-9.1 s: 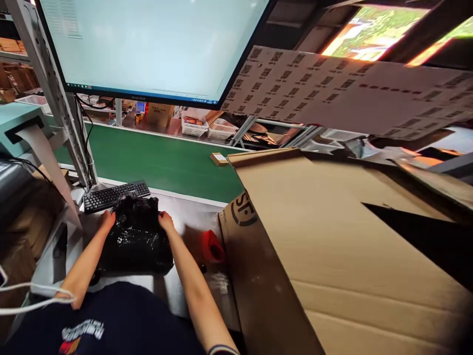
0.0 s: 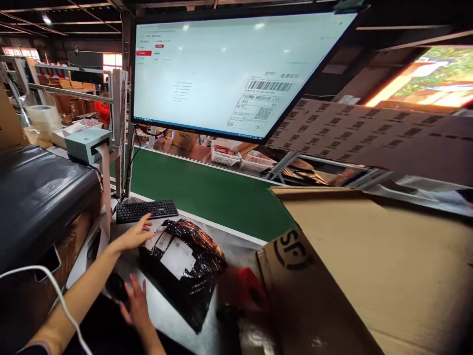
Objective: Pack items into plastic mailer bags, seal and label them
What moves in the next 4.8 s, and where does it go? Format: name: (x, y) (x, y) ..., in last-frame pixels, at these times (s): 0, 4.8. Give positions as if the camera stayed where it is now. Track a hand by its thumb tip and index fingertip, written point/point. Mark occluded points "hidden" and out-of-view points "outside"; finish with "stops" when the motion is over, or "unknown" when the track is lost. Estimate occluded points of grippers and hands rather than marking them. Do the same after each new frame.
black plastic mailer bag: (183, 266) (182, 277)
right hand: (127, 302)/(125, 284) (194, 318)/(188, 311)

